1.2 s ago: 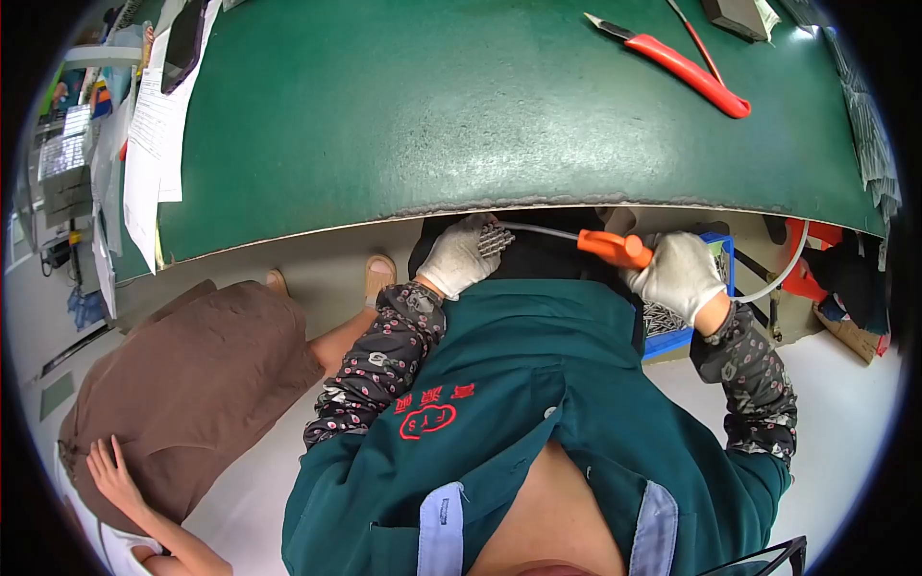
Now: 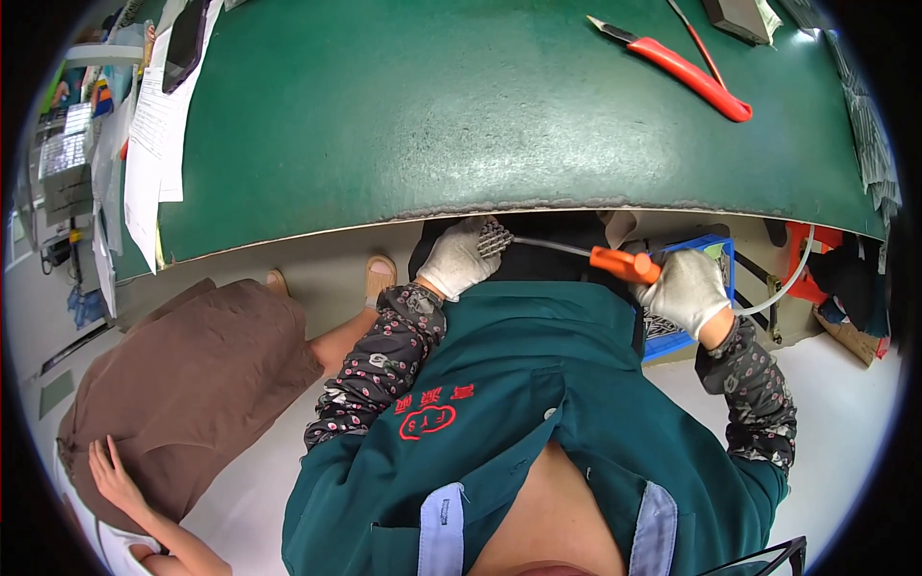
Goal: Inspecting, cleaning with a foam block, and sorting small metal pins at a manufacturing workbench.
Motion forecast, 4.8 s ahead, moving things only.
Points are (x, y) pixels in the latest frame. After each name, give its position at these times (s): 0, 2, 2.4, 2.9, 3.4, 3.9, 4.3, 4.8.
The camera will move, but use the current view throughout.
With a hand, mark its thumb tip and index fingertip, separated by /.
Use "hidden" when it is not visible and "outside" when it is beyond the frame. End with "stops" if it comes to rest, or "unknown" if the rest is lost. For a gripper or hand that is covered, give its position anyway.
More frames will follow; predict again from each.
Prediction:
orange air blow gun: (622, 264) (774, 64) stops
bundle of metal pins: (493, 239) (498, 233) (462, 48) (474, 40) (493, 40) (504, 58) hidden hidden
left hand: (495, 256)/(491, 224) (517, 265)/(514, 224) (516, 85)/(488, 27) (515, 84)/(488, 23) (530, 75)/(509, 19) (533, 90)/(516, 19) (535, 98)/(529, 76) (537, 96)/(532, 91)
right hand: (638, 285)/(658, 281) (786, 84)/(806, 74) (493, 72)/(503, 21) (469, 62)/(483, 16) (509, 53)/(508, 12) (509, 36)/outside (409, 47)/outside (438, 16)/(442, 7)

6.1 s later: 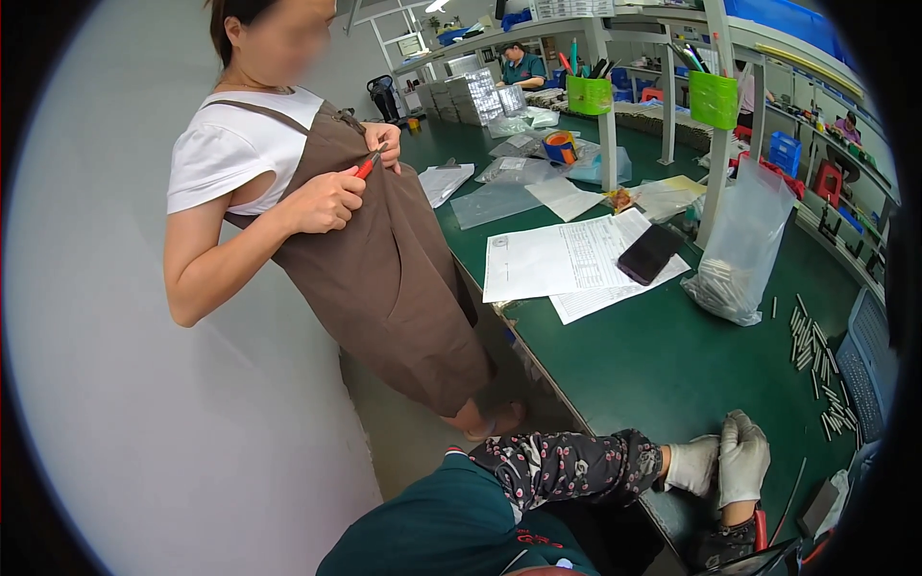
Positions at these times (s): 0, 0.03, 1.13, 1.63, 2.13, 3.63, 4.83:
left hand: (708, 501)/(723, 484) (708, 501)/(722, 484) (704, 497)/(720, 481) (702, 497)/(720, 480) (706, 500)/(725, 481) (710, 472)/(735, 442) (708, 479)/(738, 443)
right hand: (732, 424)/(735, 419) (732, 424)/(735, 419) (732, 424)/(734, 419) (731, 425)/(734, 419) (730, 426)/(733, 420) (735, 462)/(738, 452) (739, 461)/(746, 451)

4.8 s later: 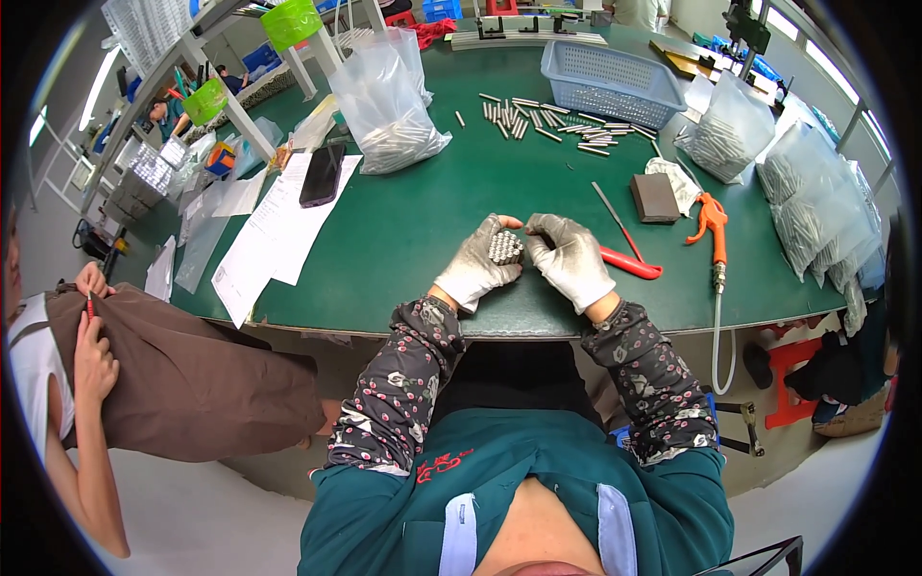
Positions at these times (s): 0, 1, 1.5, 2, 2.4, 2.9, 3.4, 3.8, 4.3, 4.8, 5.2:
bundle of metal pins: (504, 248) (506, 254) (506, 266) (499, 271) (511, 258) (510, 252) (515, 248) hidden hidden hidden (516, 254)
brown foam block: (654, 197) (654, 197) (654, 197) (654, 197) (654, 197) (649, 192) (563, 197) (509, 242) (517, 230) (523, 230) (551, 212)
left hand: (525, 276)/(521, 230) (524, 269)/(521, 236) (521, 287)/(513, 260) (515, 292)/(509, 263) (523, 282)/(518, 252) (523, 276)/(521, 238) (529, 273)/(514, 211) (523, 274)/(499, 200) (521, 274)/(498, 195) (519, 279)/(505, 202) (518, 276)/(508, 199)
right hand: (531, 241)/(529, 229) (515, 242)/(513, 235) (590, 116)/(589, 112) (613, 135)/(617, 123) (607, 276)/(617, 249) (632, 214)/(653, 183) (564, 231)/(557, 201) (536, 248)/(534, 232) (545, 231)/(537, 216) (551, 236)/(544, 216) (563, 245)/(556, 219)

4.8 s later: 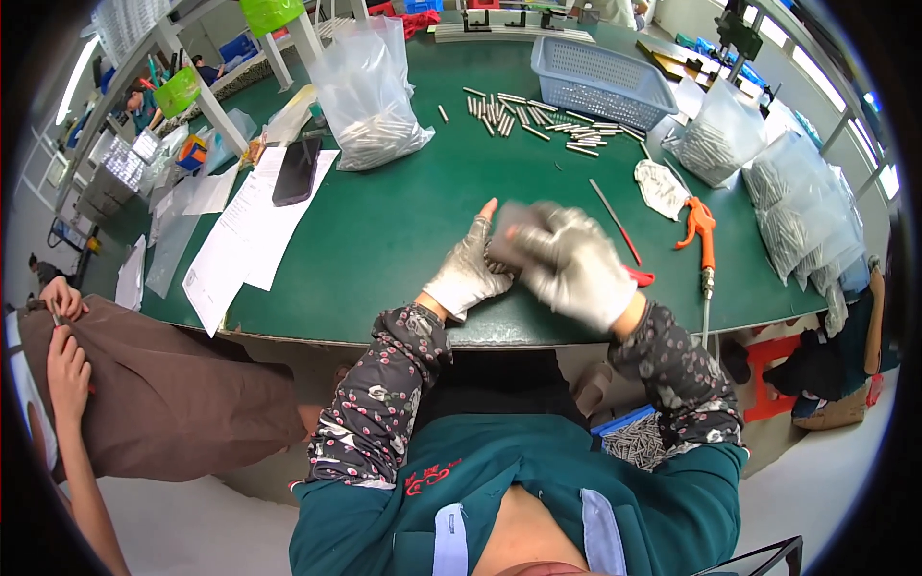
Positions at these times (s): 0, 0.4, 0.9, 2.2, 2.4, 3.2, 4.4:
bundle of metal pins: hidden (503, 256) (501, 254) (474, 254) stops
brown foam block: (517, 235) (547, 216) (592, 206) (605, 220) stops
left hand: (505, 282)/(492, 202) (504, 279)/(495, 199) (505, 278)/(503, 207) (500, 290)/(454, 195) (495, 285)/(455, 194) (495, 291)/(464, 198) (490, 289)/(468, 200)
right hand: (544, 241)/(537, 220) (556, 250)/(550, 223) (591, 229)/(592, 205) (484, 269)/(485, 240) (484, 271)/(486, 239) (487, 276)/(489, 245) (489, 272)/(487, 246)

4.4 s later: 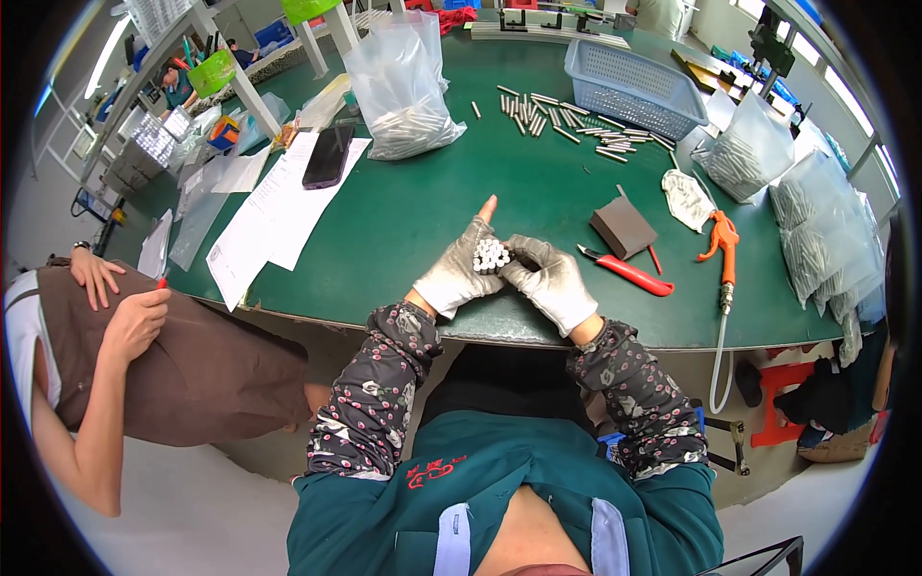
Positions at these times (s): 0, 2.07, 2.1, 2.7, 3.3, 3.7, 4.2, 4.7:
brown foam block: (624, 228) (624, 228) (624, 228) (512, 246) (526, 217) (521, 220) (513, 222) (497, 236)
right hand: (503, 269)/(504, 244) (534, 252)/(542, 225) (551, 243)/(563, 211) (519, 269)/(516, 234) (527, 223)/(531, 197) (516, 250)/(520, 223) (518, 228)/(523, 204) (509, 237)/(510, 218)

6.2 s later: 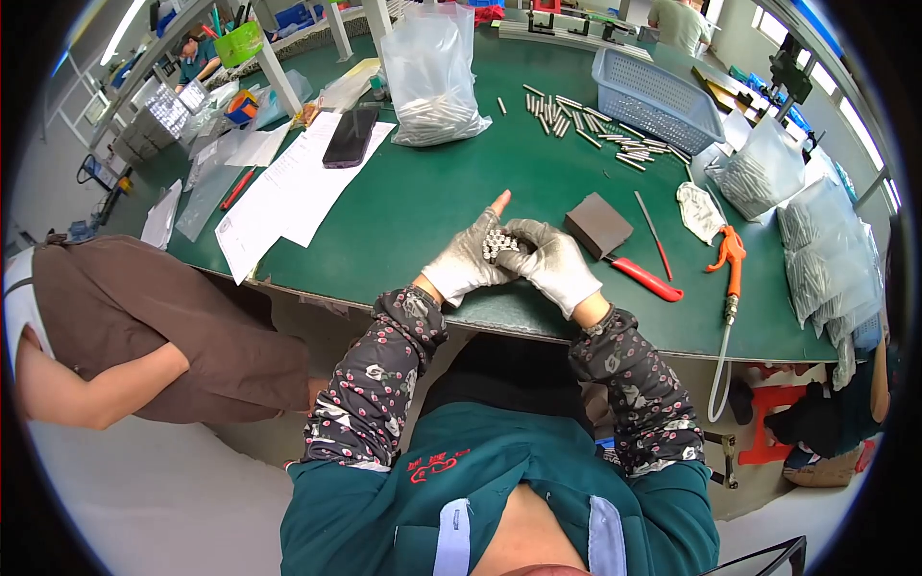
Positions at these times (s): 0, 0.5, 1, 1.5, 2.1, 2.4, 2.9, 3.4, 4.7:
brown foam block: (598, 225) (598, 225) (598, 225) (598, 225) (535, 229) (510, 246) (513, 238) (570, 217) (576, 225)
right hand: (498, 253)/(505, 232) (496, 262)/(509, 226) (507, 264)/(513, 232) (520, 257)/(522, 230) (542, 273)/(546, 225) (538, 258)/(539, 223) (529, 251)/(531, 219) (565, 230)/(579, 203) (485, 255)/(493, 224)

